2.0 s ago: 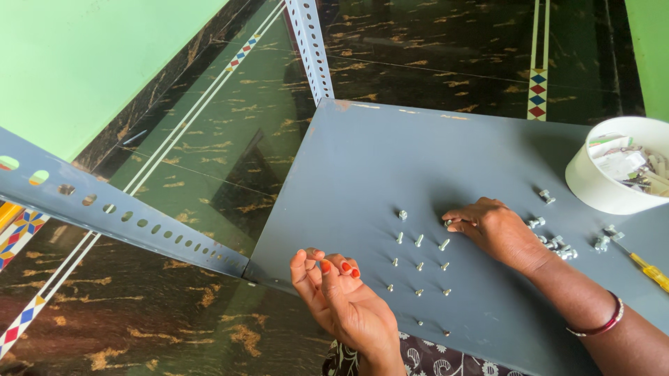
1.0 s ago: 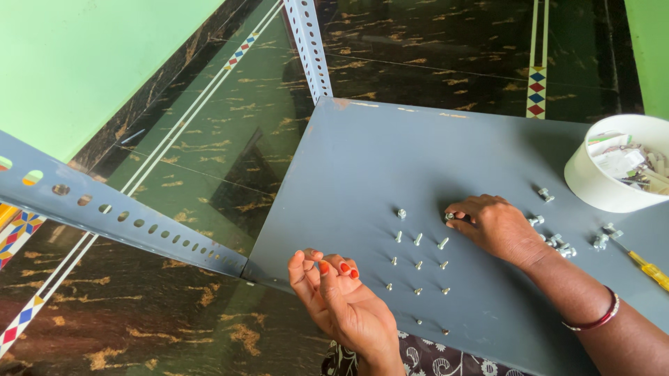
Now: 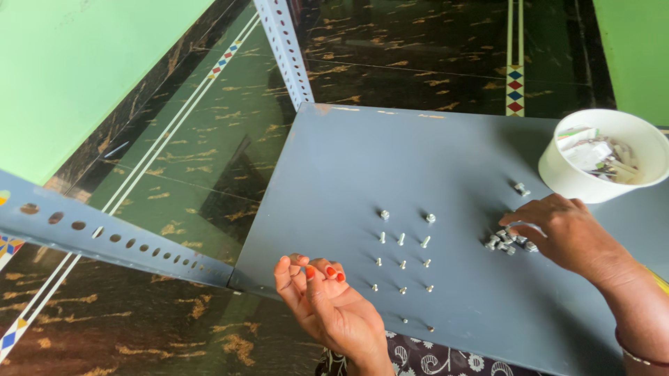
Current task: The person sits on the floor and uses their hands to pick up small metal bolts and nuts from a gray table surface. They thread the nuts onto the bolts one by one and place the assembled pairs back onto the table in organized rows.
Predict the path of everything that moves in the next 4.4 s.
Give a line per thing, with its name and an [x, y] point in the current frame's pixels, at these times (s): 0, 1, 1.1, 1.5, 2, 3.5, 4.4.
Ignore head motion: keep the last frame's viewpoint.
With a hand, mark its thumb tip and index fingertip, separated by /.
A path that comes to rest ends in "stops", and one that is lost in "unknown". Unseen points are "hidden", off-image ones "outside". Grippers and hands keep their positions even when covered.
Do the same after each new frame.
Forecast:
silver bolt with nut: [530, 247] [530, 247] [530, 247] [527, 245] [522, 233] [409, 214] [404, 216]
left hand: [314, 274]/[286, 255] [318, 270]/[292, 253] [318, 270]/[292, 253] [327, 269]/[301, 252] [316, 269]/[289, 253] [306, 273]/[283, 255] [326, 270]/[298, 253]
right hand: [511, 233]/[505, 218] [603, 216]/[597, 207] [596, 218]/[591, 208] [543, 252]/[535, 233] [531, 238]/[523, 222] [410, 219]/[406, 208] [493, 256]/[480, 232]

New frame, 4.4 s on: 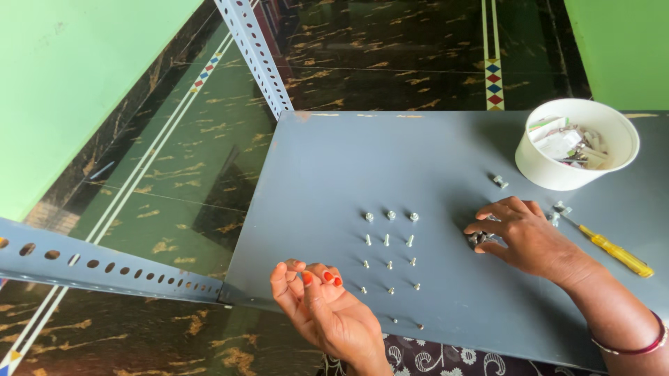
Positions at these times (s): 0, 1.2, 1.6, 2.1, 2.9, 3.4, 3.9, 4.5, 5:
silver bolt with nut: [474, 239] [521, 255] [519, 254] [514, 252] [513, 255] [512, 260] [511, 258] stops
left hand: [312, 278]/[283, 263] [526, 254]/[524, 237] [520, 254]/[524, 242] [519, 253]/[517, 238] [516, 258]/[510, 248] [519, 261]/[512, 251] [518, 260]/[512, 250] [513, 259]/[505, 248] [512, 257]/[504, 247]
right hand: [481, 250]/[467, 228] [529, 264]/[517, 255] [526, 258]/[506, 249] [526, 260]/[501, 251] [526, 261]/[505, 266] [525, 260]/[510, 274] [529, 263]/[514, 271] [516, 254]/[516, 272] [522, 262]/[511, 256]

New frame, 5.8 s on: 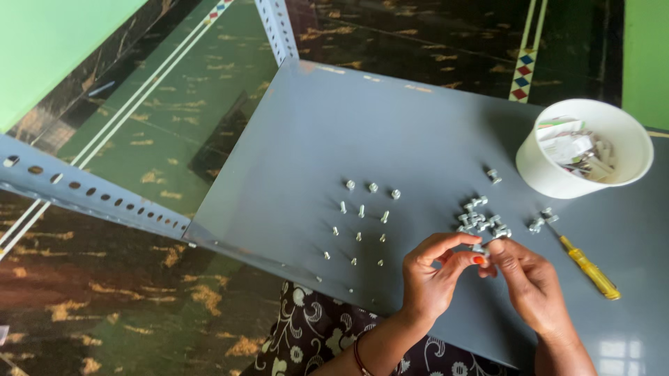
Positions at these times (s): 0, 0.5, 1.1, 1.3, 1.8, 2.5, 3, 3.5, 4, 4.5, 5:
silver bolt with nut: [480, 250] [481, 252] [477, 250] [476, 248] [474, 246] [480, 253] [492, 255] [498, 256] [493, 255] [482, 247] [481, 248]
left hand: [473, 252]/[473, 239] [477, 256]/[475, 243] [475, 252]/[470, 240] [472, 252]/[468, 239] [474, 250]/[467, 237] [479, 256]/[475, 244] [487, 259]/[485, 248] [490, 260]/[484, 249] [486, 257]/[479, 246] [482, 254]/[478, 241] [480, 252]/[476, 241]
right hand: [499, 252]/[480, 255] [496, 246]/[480, 259] [500, 248]/[482, 256] [488, 258]/[482, 248] [493, 261]/[484, 246] [495, 245]/[478, 259] [505, 241]/[488, 252] [515, 243]/[497, 255] [511, 246]/[497, 266] [501, 253]/[491, 249] [499, 254]/[483, 254]

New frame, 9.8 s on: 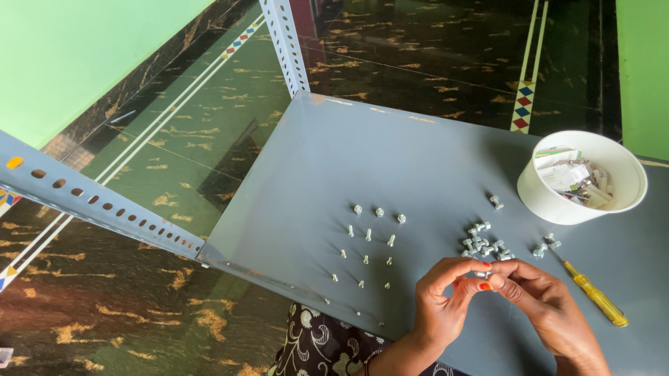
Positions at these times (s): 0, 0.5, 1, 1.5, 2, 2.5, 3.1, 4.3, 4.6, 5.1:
silver bolt with nut: [484, 275] [484, 278] [482, 275] [440, 257] [348, 196] [359, 191] [366, 184] stops
left hand: [483, 278]/[483, 265] [478, 277]/[480, 268] [480, 276]/[478, 262] [433, 259]/[441, 243] [347, 200]/[350, 194] [356, 192]/[361, 187] [362, 183]/[368, 179] [322, 157]/[319, 134] [415, 230]/[400, 189] [424, 258]/[417, 227]
right hand: [499, 282]/[486, 278] [498, 286]/[484, 275] [496, 283]/[484, 268] [503, 277]/[484, 272] [495, 271]/[482, 268] [489, 278]/[479, 272] [484, 276]/[476, 273] [538, 246]/[531, 240] [491, 261]/[489, 243] [479, 272]/[485, 259]

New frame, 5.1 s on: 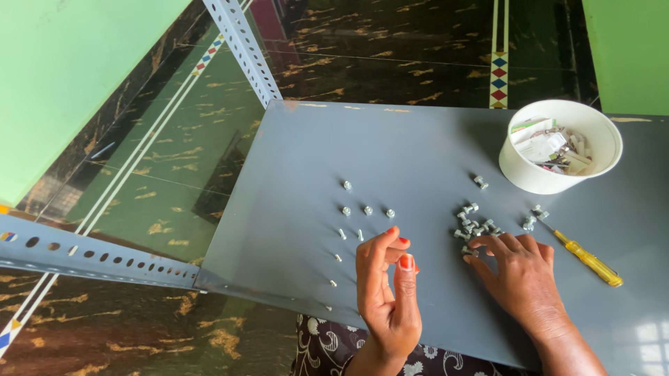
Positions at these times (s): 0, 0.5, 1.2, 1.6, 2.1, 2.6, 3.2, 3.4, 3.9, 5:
silver bolt with nut: [469, 252] [483, 246] [493, 256] [490, 258] [487, 260] stops
left hand: [407, 261]/[396, 231] [472, 256]/[469, 233] [484, 253]/[489, 244] [483, 258]/[492, 250] [481, 260]/[490, 250] [484, 260]/[492, 253] [486, 265]/[494, 254] [482, 264]/[489, 252] [483, 266]/[491, 255] [485, 264]/[492, 257]
right hand: [472, 261]/[477, 247] [488, 259]/[489, 240] [497, 269]/[504, 247] [493, 281]/[499, 243] [491, 274]/[493, 252] [490, 277]/[501, 251] [498, 290]/[498, 252] [497, 279]/[491, 254] [493, 279]/[493, 255] [492, 287]/[500, 249]

